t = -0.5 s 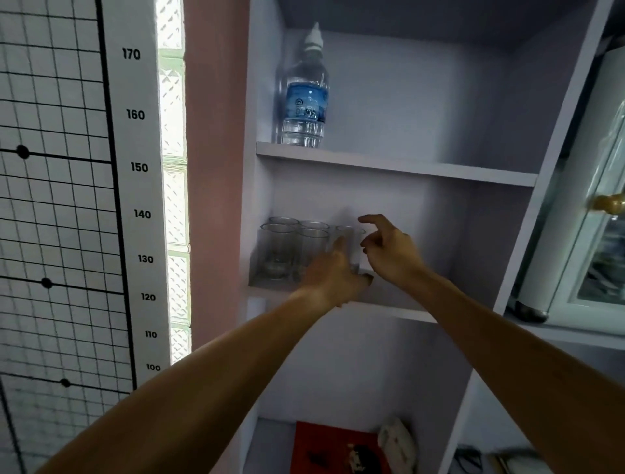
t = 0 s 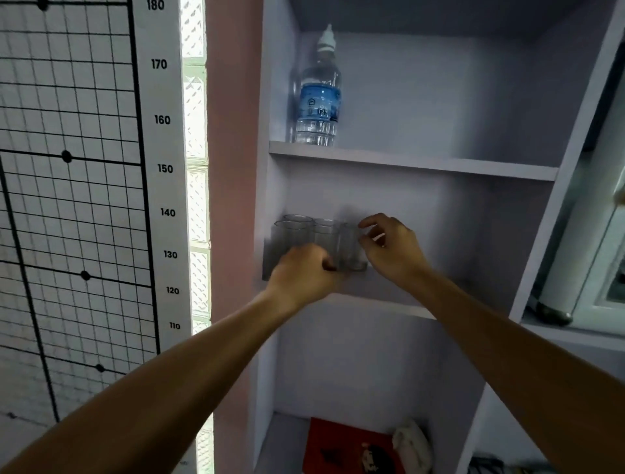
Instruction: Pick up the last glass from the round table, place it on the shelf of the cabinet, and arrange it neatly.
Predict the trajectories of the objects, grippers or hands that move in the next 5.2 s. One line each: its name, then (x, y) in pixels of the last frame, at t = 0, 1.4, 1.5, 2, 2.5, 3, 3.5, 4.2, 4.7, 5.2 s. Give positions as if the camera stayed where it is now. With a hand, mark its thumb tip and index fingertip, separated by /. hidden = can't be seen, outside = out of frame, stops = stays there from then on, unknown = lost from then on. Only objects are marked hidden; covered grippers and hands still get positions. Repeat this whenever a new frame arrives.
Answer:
clear drinking glass: (353, 247) (397, 253) (396, 253) (391, 249) stops
clear drinking glass: (290, 244) (290, 244) (290, 244) (290, 244) (291, 241) (297, 247) (365, 253) (430, 259) (422, 255) hidden
left hand: (348, 271)/(324, 286) (392, 268)/(384, 264) (393, 268)/(383, 263) (387, 268)/(379, 255) (325, 264)/(320, 250) (295, 256)/(296, 226) (381, 270)/(371, 245) (430, 281)/(415, 254) (426, 279)/(418, 253) (367, 264)/(356, 221)
right hand: (363, 235)/(358, 226) (407, 257)/(411, 236) (407, 257)/(410, 236) (403, 261)/(400, 248) (348, 251)/(342, 234) (305, 242)/(298, 239) (385, 246)/(381, 245) (444, 255)/(442, 238) (434, 251)/(434, 238) (391, 266)/(395, 226)

